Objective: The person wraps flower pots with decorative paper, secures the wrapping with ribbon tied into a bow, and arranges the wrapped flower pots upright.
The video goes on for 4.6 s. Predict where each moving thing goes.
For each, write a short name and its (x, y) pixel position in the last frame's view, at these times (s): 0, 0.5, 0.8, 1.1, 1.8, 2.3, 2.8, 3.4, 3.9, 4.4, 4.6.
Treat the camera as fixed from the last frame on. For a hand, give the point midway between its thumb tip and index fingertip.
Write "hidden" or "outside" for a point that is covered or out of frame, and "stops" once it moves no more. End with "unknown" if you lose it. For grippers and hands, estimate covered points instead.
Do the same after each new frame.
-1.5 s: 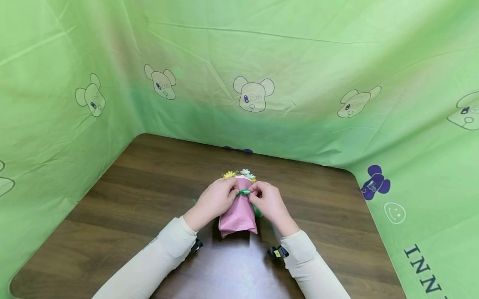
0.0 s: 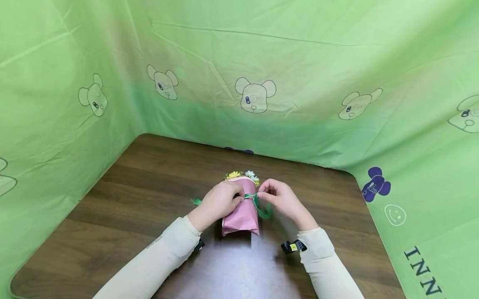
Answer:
left hand: (246, 201) (246, 200) (247, 200) (247, 199) (244, 193) (238, 193) (231, 196) (231, 198) stops
right hand: (264, 195) (273, 196) (278, 200) (280, 192) (276, 205) (264, 205) (269, 207) (273, 208) (273, 205) stops

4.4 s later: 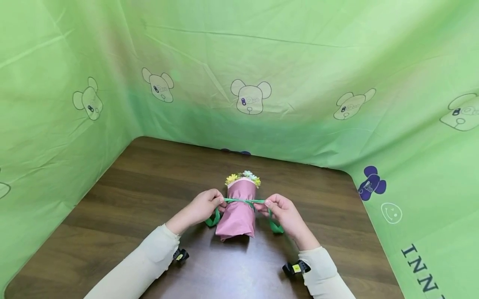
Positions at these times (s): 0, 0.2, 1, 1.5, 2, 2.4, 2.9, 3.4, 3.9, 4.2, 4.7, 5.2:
green satin ribbon: (244, 201) (244, 201) (245, 200) (246, 199) (247, 199) (250, 200) (252, 199) (253, 199) (254, 199) (254, 199) (253, 197) (250, 195)
left hand: (228, 202) (228, 202) (221, 207) (229, 191) (238, 184) (243, 186) (246, 185) (247, 187) (246, 187) (249, 190) (252, 193) (252, 194)
right hand: (270, 205) (270, 202) (275, 206) (275, 207) (276, 209) (281, 210) (286, 210) (293, 204) (306, 205) (297, 188) (272, 173) (242, 171)

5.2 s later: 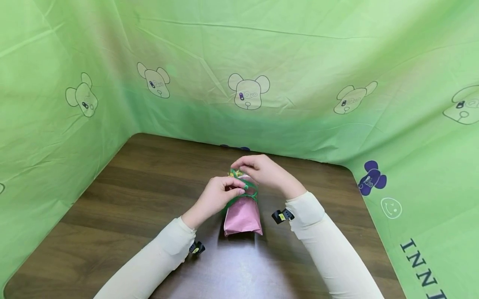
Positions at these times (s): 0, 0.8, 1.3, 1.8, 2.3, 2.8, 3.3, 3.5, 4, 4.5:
green satin ribbon: (249, 192) (246, 193) (245, 192) (231, 197) (229, 196) (231, 202) (229, 206) (228, 205) (233, 206) (243, 196)
left hand: (250, 191) (250, 187) (252, 185) (249, 180) stops
right hand: (240, 168) (252, 178) (256, 189) (241, 200) (239, 198) (244, 203) (240, 206) (241, 205) (245, 203) (257, 198)

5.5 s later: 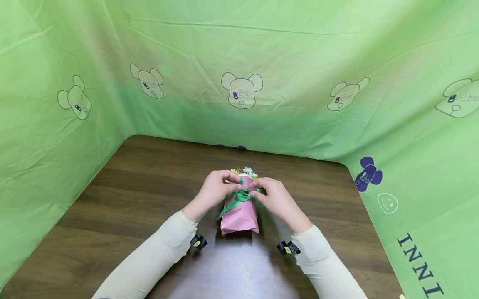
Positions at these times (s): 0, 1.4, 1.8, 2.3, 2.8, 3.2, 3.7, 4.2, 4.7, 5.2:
left hand: (246, 186) (248, 188) (247, 188) (247, 188) (247, 187) (247, 186) (245, 185) (241, 185) (238, 185) (236, 185)
right hand: (254, 193) (255, 192) (252, 190) (252, 190) (250, 188) (253, 185) (255, 185) (258, 186) (262, 188) (266, 189)

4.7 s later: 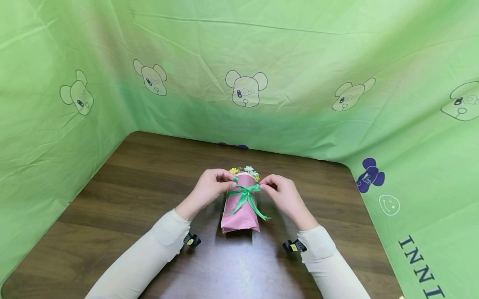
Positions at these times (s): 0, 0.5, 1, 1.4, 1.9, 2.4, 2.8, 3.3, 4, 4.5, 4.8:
left hand: (240, 184) (238, 185) (235, 185) (234, 185) (232, 186) (230, 186) (229, 186) (228, 187) (228, 183) (230, 180) (232, 179)
right hand: (265, 187) (268, 189) (270, 190) (272, 191) (273, 192) (274, 193) (274, 194) (276, 194) (274, 191) (273, 182) (272, 180)

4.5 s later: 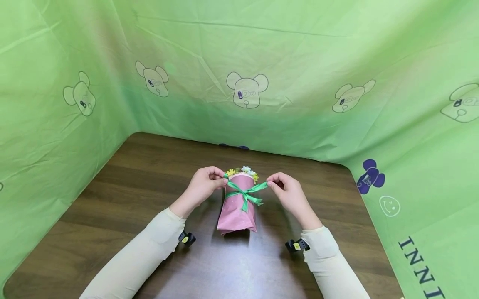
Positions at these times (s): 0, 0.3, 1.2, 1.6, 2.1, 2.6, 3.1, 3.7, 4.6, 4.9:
left hand: (231, 180) (233, 179) (235, 178) (235, 178) (235, 179) (236, 182) (235, 185) (228, 185) (231, 190) (233, 193)
right hand: (273, 183) (273, 180) (273, 181) (273, 182) (273, 183) (274, 183) (276, 186) (275, 192) (265, 189) (263, 192)

